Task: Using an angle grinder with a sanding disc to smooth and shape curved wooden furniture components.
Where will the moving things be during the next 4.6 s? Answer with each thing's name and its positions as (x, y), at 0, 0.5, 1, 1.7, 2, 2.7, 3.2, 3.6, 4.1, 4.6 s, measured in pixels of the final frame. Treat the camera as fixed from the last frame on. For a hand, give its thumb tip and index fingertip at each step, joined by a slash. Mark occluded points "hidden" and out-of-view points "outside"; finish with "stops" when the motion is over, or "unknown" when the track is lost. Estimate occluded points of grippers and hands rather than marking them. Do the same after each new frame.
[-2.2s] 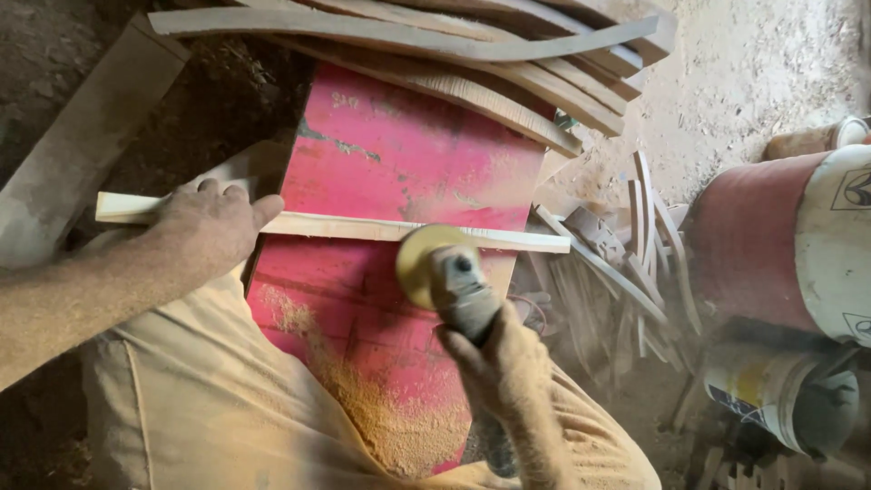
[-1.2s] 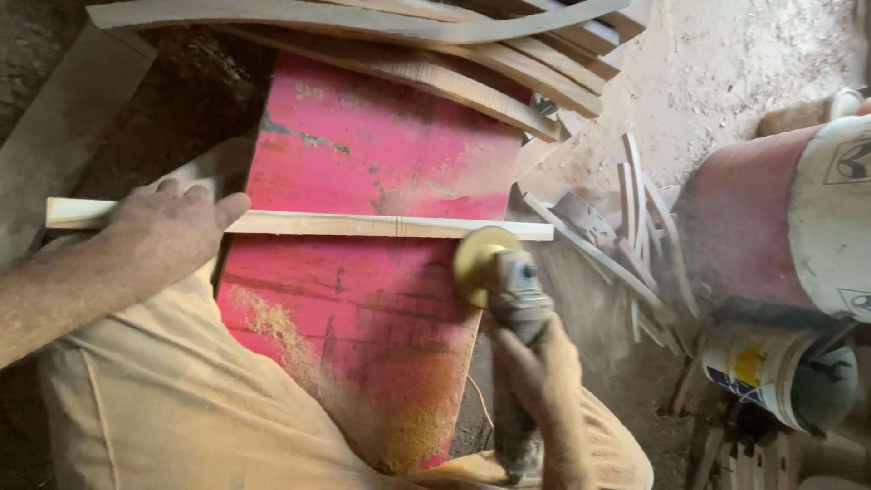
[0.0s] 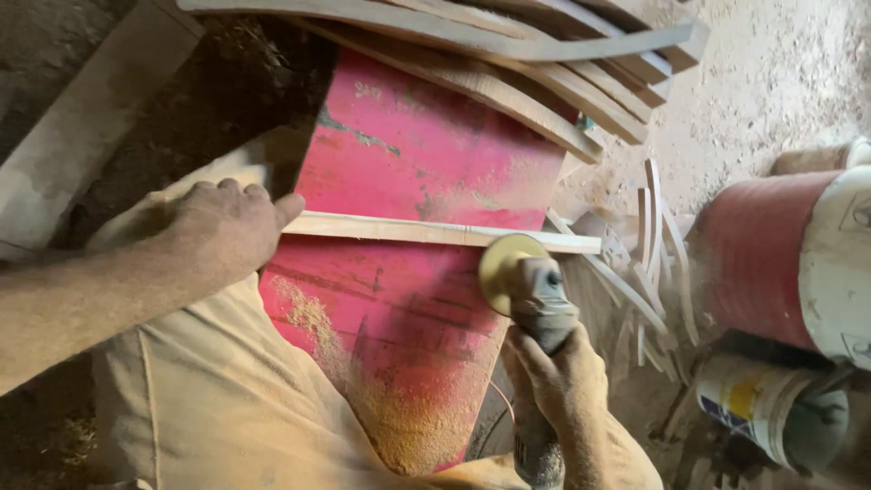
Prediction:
angle grinder with yellow sanding disc: (544, 327) (523, 318) (504, 319) (474, 309) (539, 322) (510, 332) (370, 265) (345, 257) (390, 268) (429, 277)
curved pale wooden slat: (361, 227) (360, 228) (359, 227) (357, 228) (359, 230) (429, 220) (408, 216) (390, 213) (402, 216) (429, 219)
left hand: (289, 224)/(240, 214) (262, 227)/(267, 208) (257, 232)/(235, 208) (261, 227)/(268, 205) (258, 231)/(271, 203) (199, 172)/(239, 153) (115, 187)/(234, 153) (105, 189)/(233, 151) (107, 184)/(233, 155) (224, 190)/(236, 156)
right hand: (515, 331)/(552, 333) (496, 329)/(541, 325) (473, 331)/(522, 316) (444, 326)/(491, 306) (512, 330)/(554, 328) (485, 339)/(506, 316) (338, 283)/(386, 247) (304, 282)/(361, 234) (354, 288)/(401, 252) (393, 292)/(446, 268)

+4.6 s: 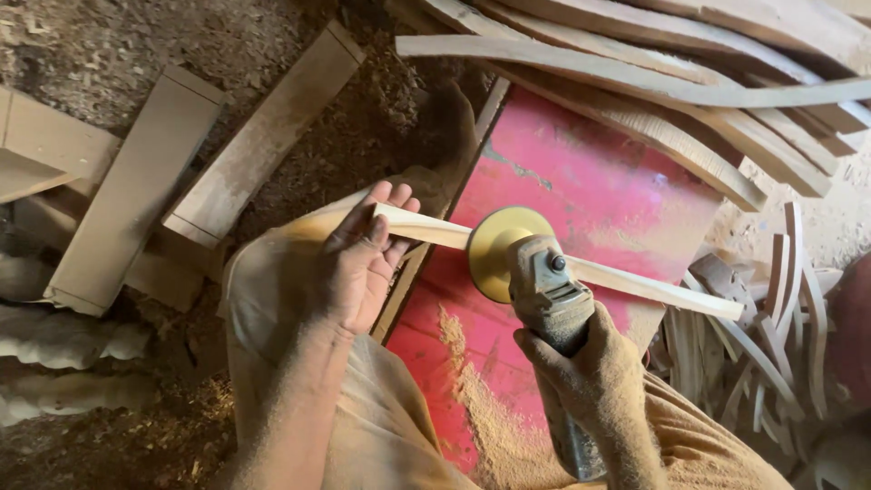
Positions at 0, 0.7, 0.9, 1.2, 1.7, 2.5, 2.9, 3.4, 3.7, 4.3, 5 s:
angle grinder with yellow sanding disc: (557, 325) (623, 351) (647, 356) (679, 367) (609, 344) (490, 303) (502, 307) (541, 327) (575, 340) (640, 366) (637, 375)
curved pale wooden slat: (569, 268) (547, 262) (560, 266) (562, 268) (537, 255) (549, 257) (547, 255) (556, 257) (503, 247) (550, 259) (525, 255)
left hand: (379, 220)/(386, 186) (377, 222)/(386, 188) (377, 222)/(387, 190) (378, 223)/(387, 189) (371, 218)/(386, 187) (275, 214)/(392, 194) (284, 211)/(391, 195) (370, 218)/(380, 190) (366, 216)/(372, 189) (366, 213)/(374, 187) (391, 210)/(370, 179)
right hand: (521, 336)/(571, 316) (586, 356)/(631, 344) (608, 360)/(663, 353) (641, 365)/(695, 372) (572, 349)/(615, 336) (451, 325)/(505, 273) (462, 326)/(517, 288) (504, 339)/(561, 315) (539, 348)/(596, 338) (598, 365)/(657, 369) (607, 381)/(643, 370)

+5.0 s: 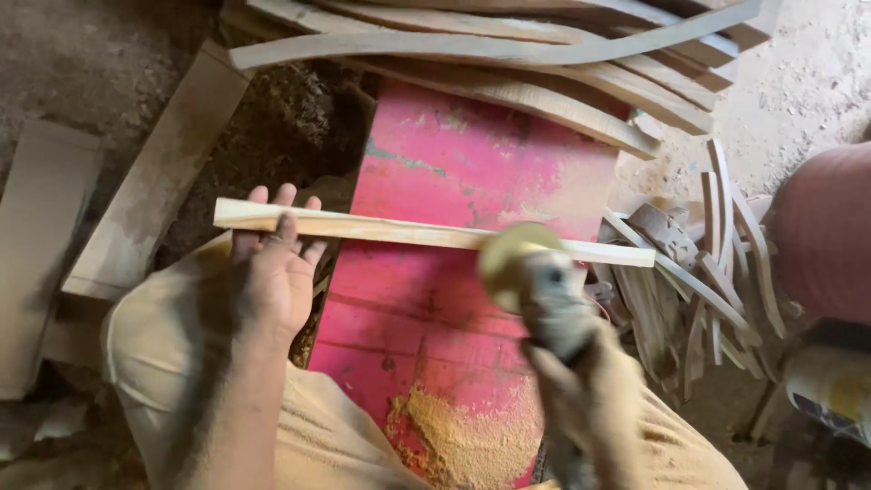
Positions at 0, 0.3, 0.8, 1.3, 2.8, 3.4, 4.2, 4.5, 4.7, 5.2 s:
angle grinder with yellow sanding disc: (558, 331) (500, 313) (595, 338) (647, 348) (752, 469) (714, 483) (578, 407) (578, 381) (608, 370) (612, 366)
curved pale wooden slat: (435, 235) (422, 235) (422, 238) (416, 242) (405, 306) (477, 254) (396, 299) (377, 303) (361, 302) (348, 304)
left hand: (279, 218)/(256, 191) (295, 222)/(265, 195) (289, 223)/(261, 201) (286, 222)/(259, 200) (80, 310)/(7, 300) (329, 190)/(281, 172) (338, 341)/(321, 302) (327, 335)/(314, 299) (313, 333)/(302, 299) (302, 339)/(295, 299)
right hand: (527, 344)/(568, 324) (470, 331)/(520, 301) (565, 342)/(614, 339) (620, 351)/(654, 353) (742, 476)/(739, 438) (714, 478)/(701, 453) (555, 419)/(591, 382) (553, 391)/(590, 377) (588, 374)/(623, 371) (592, 368)/(624, 359)

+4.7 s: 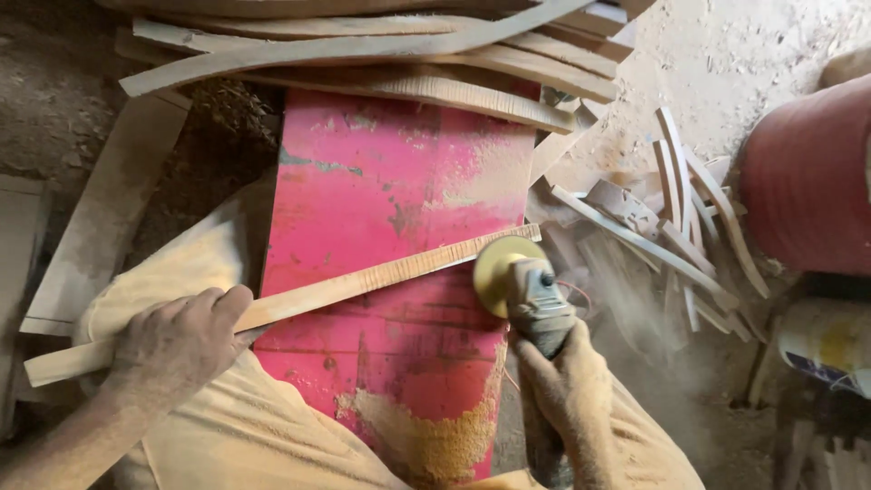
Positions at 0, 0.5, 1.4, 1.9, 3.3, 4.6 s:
angle grinder with yellow sanding disc: (542, 333) (543, 329) (554, 334) (545, 326) (542, 326) (562, 330)
curved pale wooden slat: (297, 301) (289, 304) (290, 302) (292, 300) (280, 308) (272, 308)
left hand: (252, 335)/(235, 304) (246, 342)/(234, 306) (239, 347)/(226, 308) (244, 344)/(229, 308) (254, 342)/(235, 306) (253, 336)/(231, 309)
right hand: (519, 340)/(560, 333) (520, 333)/(559, 322) (532, 340)/(573, 325) (527, 337)/(565, 313) (512, 329)/(551, 319) (538, 326)/(572, 319)

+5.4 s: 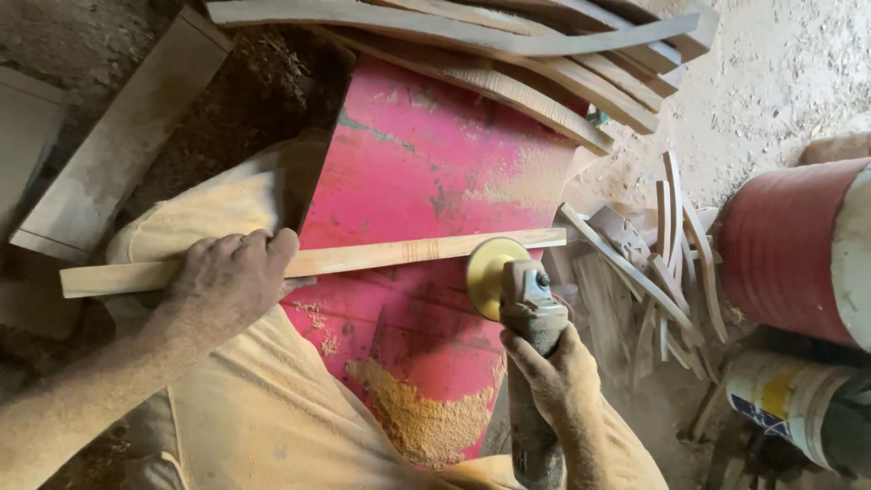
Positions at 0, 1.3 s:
left hand: (286, 268)/(272, 250) (290, 290)/(260, 264)

